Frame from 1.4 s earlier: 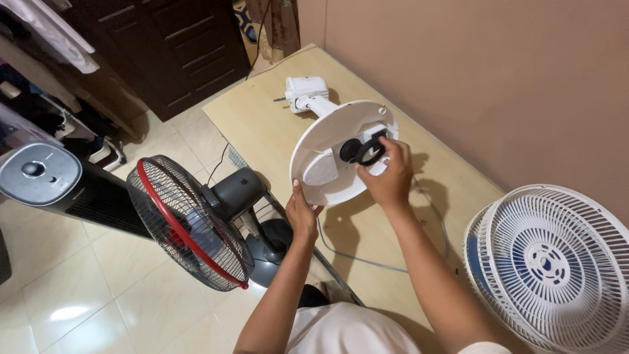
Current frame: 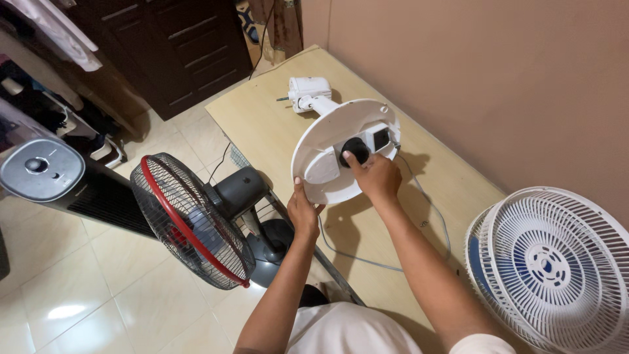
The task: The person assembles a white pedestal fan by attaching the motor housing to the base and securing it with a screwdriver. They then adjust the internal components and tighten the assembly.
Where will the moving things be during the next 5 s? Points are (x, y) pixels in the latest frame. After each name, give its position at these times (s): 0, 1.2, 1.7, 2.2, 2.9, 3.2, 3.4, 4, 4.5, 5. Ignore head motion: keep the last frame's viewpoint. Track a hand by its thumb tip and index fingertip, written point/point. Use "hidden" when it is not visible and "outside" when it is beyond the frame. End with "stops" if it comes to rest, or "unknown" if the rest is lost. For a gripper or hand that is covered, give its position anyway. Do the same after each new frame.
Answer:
right hand: (346, 159)/(366, 171) (350, 169)/(361, 142) (349, 168)/(362, 141) (349, 153)/(365, 152) (373, 140)/(358, 174) (372, 142)/(367, 170) (364, 143)/(377, 138) (350, 151)/(370, 167) (356, 169)/(369, 153) (357, 146)/(365, 174)

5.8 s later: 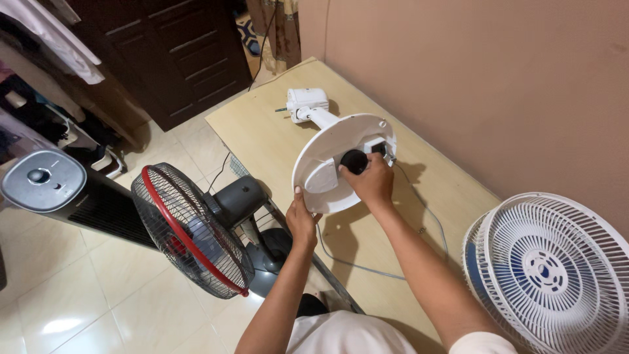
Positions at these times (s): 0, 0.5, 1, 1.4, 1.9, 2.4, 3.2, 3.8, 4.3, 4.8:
white fan body with base and motor: (336, 152) (339, 154) (341, 152) (345, 149) (341, 146) (332, 142) (332, 137) (333, 133) (333, 134) (335, 137)
black plastic locking nut: (354, 162) (354, 169) (355, 168) (355, 165) (354, 162) (347, 162) (346, 153) (346, 146) (347, 148) (349, 153)
left hand: (296, 189)/(311, 194) (302, 195)/(309, 201) (320, 123)/(318, 144) (338, 119)/(343, 127) (311, 101)/(315, 113) (324, 179)/(329, 149) (324, 175)/(328, 145) (323, 170)/(326, 136) (323, 174)/(328, 140) (328, 176)/(332, 145)
right hand: (343, 169)/(364, 161) (359, 155)/(355, 174) (361, 157)/(356, 176) (360, 153)/(361, 171) (359, 152)/(357, 170) (352, 149)/(351, 171) (341, 166)/(356, 140) (333, 152)/(362, 145) (334, 156)/(360, 146) (367, 141)/(345, 177)

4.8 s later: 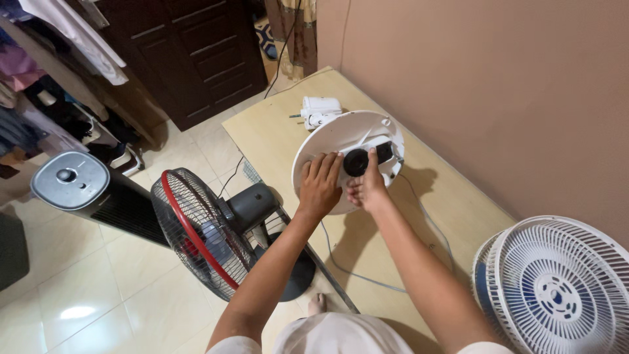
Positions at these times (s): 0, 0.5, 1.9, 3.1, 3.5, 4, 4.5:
right hand: (375, 151)/(351, 185) (343, 171)/(365, 153) (347, 153)/(366, 172) (345, 157)/(367, 163) (368, 142)/(347, 171) (353, 175)/(361, 148) (348, 153)/(371, 167)

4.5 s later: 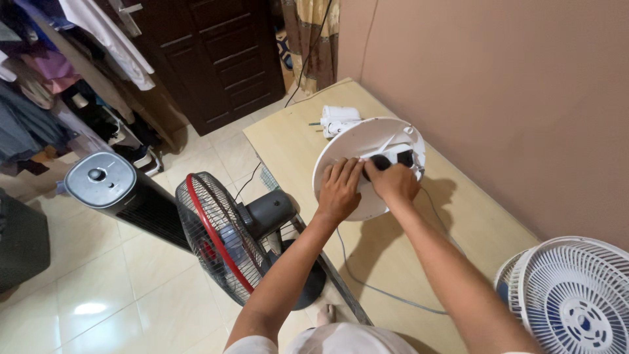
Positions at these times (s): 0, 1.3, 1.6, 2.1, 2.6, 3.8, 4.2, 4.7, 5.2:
white fan body with base and motor: (364, 152) (363, 157) (362, 159) (362, 168) (370, 179) (379, 176) (379, 177) (380, 175) (391, 176)
black plastic locking nut: (378, 166) (373, 175) (372, 175) (377, 189) (382, 207) (387, 212) (387, 214) (388, 208) hidden
left hand: (350, 189)/(360, 160) (350, 187)/(360, 165) (351, 187)/(360, 167) (354, 205)/(364, 180) (356, 150)/(342, 150) (379, 153)/(372, 157) (378, 153)/(369, 156) (371, 150)/(370, 157) (376, 133)/(375, 132)
right hand: (367, 164)/(389, 179) (362, 188)/(387, 167) (353, 183)/(388, 174) (362, 199)/(391, 185) (368, 219)/(396, 198) (396, 202)/(385, 217) (404, 205)/(382, 212) (409, 199)/(383, 212) (417, 203)/(390, 215)

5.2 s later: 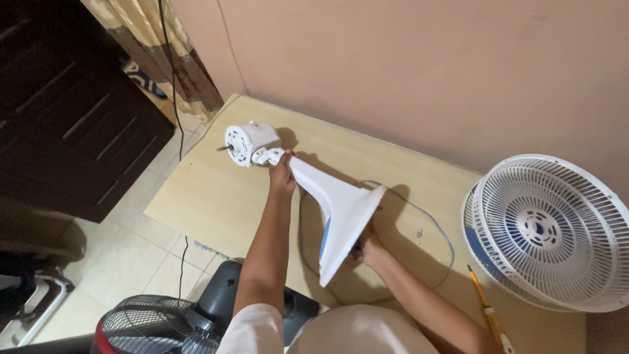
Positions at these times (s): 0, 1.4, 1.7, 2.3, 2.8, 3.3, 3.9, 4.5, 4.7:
white fan body with base and motor: (326, 193) (373, 182) (376, 184) (385, 194) stops
orange and white screwdriver: (487, 309) (487, 309) (487, 309) (487, 309) (487, 309) (500, 321) (489, 318) (448, 295) (446, 298)
left hand: (290, 152)/(288, 150) (387, 159)/(381, 149) (394, 159)/(382, 150) (397, 164)/(392, 152) (404, 196)/(377, 192) (421, 237)/(415, 235) (429, 246)/(425, 240) (400, 239)/(408, 236) (396, 239)/(405, 238)
right hand: (363, 208)/(344, 231) (445, 278)/(434, 285) (445, 280)/(437, 285) (474, 285)/(463, 290) (456, 302)/(460, 296) (495, 343)/(503, 329) (494, 341)/(494, 328) (463, 324)/(459, 303) (461, 325)/(456, 302)

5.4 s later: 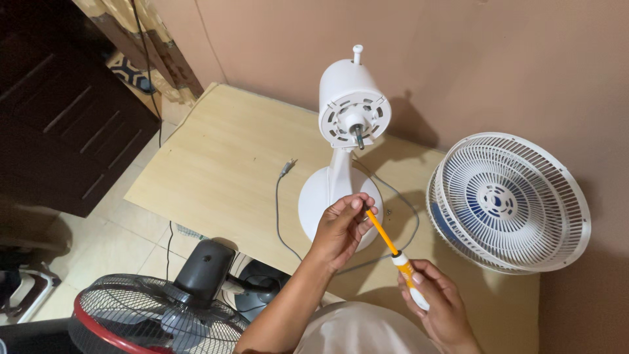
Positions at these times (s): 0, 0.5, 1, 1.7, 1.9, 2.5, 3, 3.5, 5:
white fan body with base and motor: (343, 161) (343, 161) (344, 159) (332, 159) stops
orange and white screwdriver: (397, 256) (453, 221) (474, 173) (469, 166) (464, 168) (444, 168) (436, 172) (432, 171) (452, 174)
small screw: (365, 206) (392, 171) (370, 143) (356, 144) (354, 146) (347, 144) hidden hidden hidden
left hand: (356, 202)/(364, 201) (319, 162)/(328, 147) (358, 145)/(346, 134) (346, 151)/(332, 136) (343, 152)/(328, 137) (346, 150)/(336, 139) (345, 149)/(334, 141) (347, 148)/(337, 144) (344, 152)/(332, 148)
right hand: (416, 276)/(405, 268) (437, 241)/(429, 232) (426, 193)/(421, 190) (410, 187)/(412, 175) (408, 184)/(409, 173) (404, 181)/(403, 173) (406, 173)/(400, 179) (403, 178)/(402, 167) (409, 186)/(413, 165)

